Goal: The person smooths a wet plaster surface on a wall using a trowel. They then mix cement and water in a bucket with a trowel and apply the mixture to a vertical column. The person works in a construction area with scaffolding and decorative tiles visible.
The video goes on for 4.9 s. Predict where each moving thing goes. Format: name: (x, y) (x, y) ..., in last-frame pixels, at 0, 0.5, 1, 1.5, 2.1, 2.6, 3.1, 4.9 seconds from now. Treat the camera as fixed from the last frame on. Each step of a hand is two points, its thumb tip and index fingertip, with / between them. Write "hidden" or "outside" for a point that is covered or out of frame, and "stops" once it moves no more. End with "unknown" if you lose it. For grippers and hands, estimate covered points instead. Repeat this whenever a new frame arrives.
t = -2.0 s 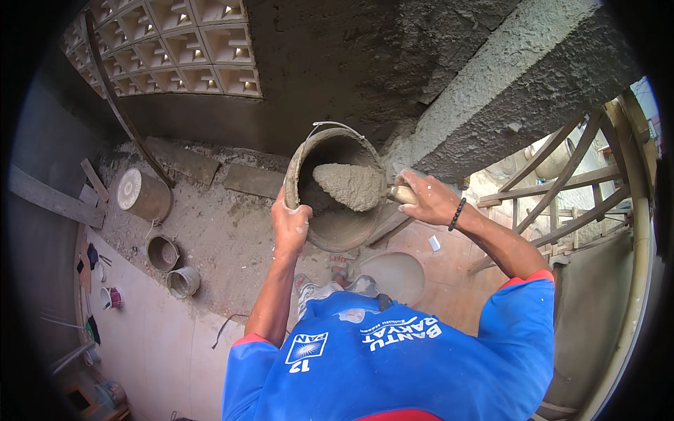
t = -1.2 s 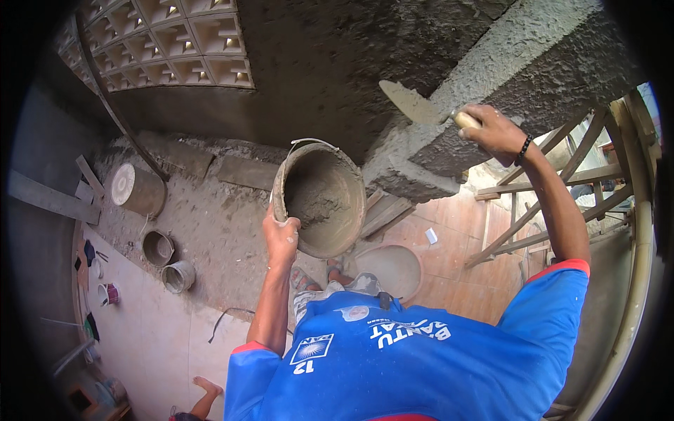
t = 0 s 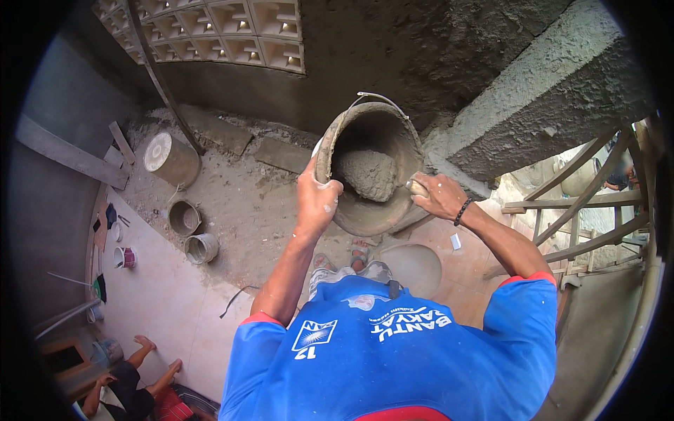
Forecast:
white mortar bucket with wire handle: (371, 167) (369, 162) (357, 173) (369, 169) (376, 162) (360, 166) (358, 162) (382, 176)
wooden-handled trowel: (378, 177) (406, 160) (490, 31) (439, 151) (391, 195) (373, 175) (447, 132) (399, 200)
left hand: (338, 187)/(334, 153) (335, 180)/(334, 152) (329, 193)/(324, 171) (347, 185)/(343, 154) (357, 193)/(359, 142) (326, 191)/(320, 154) (327, 188)/(323, 157) (352, 207)/(346, 160)
right hand: (417, 198)/(416, 184) (458, 186)/(460, 166) (521, 37)/(525, 42) (475, 151)/(472, 142) (405, 203)/(400, 187) (410, 200)/(411, 184) (513, 156)/(507, 131) (421, 214)/(421, 201)

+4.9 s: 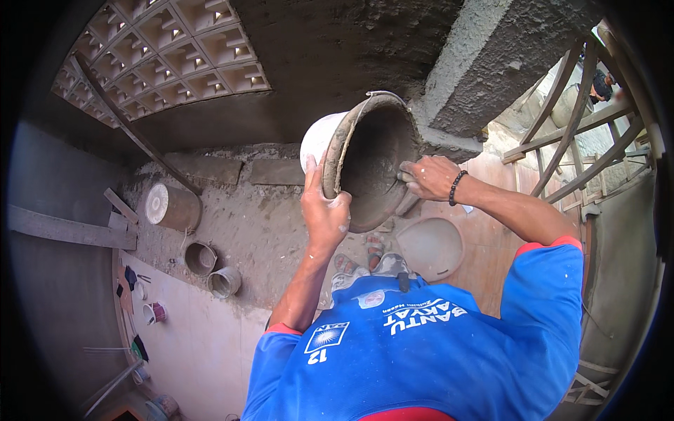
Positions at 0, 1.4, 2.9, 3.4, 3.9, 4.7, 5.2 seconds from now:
white mortar bucket with wire handle: (361, 158) (333, 152) (389, 183) (382, 186) (376, 190) (360, 204) (361, 205)
wooden-handled trowel: (389, 177) (395, 11) (389, 190) (367, 202) (359, 196) (365, 195) (372, 197)
left hand: (342, 196)/(323, 154) (314, 180)/(300, 160) (364, 206)/(361, 177) (351, 197)/(354, 170) (350, 203)/(350, 178) (333, 216)/(332, 190) (331, 219)/(331, 194)
right hand: (414, 184)/(410, 172) outside (373, 208)/(378, 204) (387, 230)/(381, 216) (372, 224)/(371, 216) (382, 224)/(383, 220) (389, 228)/(390, 223)

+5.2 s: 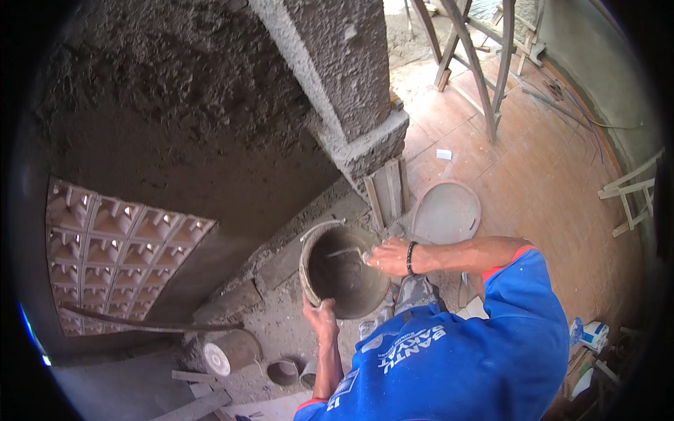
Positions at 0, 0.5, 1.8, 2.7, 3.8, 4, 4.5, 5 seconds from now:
white mortar bucket with wire handle: (344, 270) (328, 264) (315, 247) (297, 198) (289, 252) (287, 244) (281, 233) (270, 279)
wooden-handled trowel: (348, 256) (347, 260) (351, 246) (320, 188) outside (280, 118) (299, 226) (273, 266)
left hand: (330, 301)/(315, 281) (321, 299)/(304, 281) (313, 285)/(285, 257) (291, 241)/(263, 220) (297, 281)/(277, 274) (294, 276)/(274, 267) (296, 278)/(268, 269) (271, 317)/(243, 297)
right hand: (381, 267)/(379, 262) (376, 272)/(378, 268) (371, 242)/(364, 227) (365, 186)/(363, 168) outside (322, 94)/(321, 86) (315, 247)/(310, 231) (306, 240)/(287, 238)

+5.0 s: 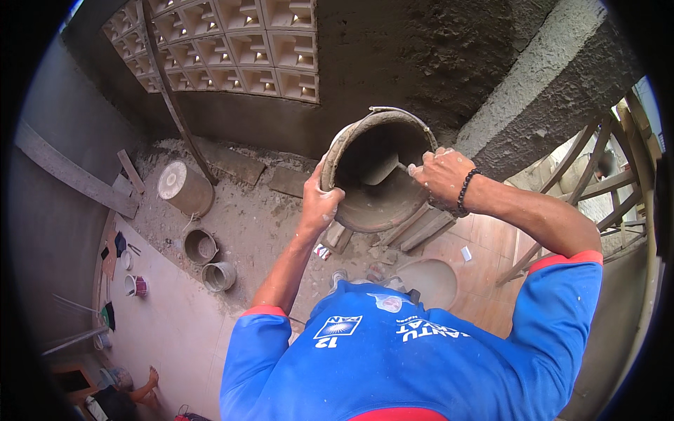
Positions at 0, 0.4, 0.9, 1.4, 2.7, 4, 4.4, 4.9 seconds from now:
white mortar bucket with wire handle: (380, 172) (375, 176) (380, 180) (382, 183) (393, 164) (410, 134) (414, 143) (397, 176)
wooden-handled trowel: (386, 168) (382, 184) (392, 157) (395, 189) (423, 178) (453, 141) (523, 102) (551, 8)
left hand: (342, 192)/(340, 158) (337, 198)/(333, 161) (344, 202)/(341, 166) (348, 204)/(345, 172) (364, 207)/(368, 172) (379, 164)/(371, 141) (387, 169)/(378, 149) (377, 199)/(367, 181)
right hand: (430, 181)/(419, 166) (427, 195)/(410, 178) (428, 190)/(412, 170) (433, 210)/(419, 192) (433, 193)/(433, 181) (491, 172)/(493, 155) (571, 131)/(574, 112) (576, 17)/(584, 20)

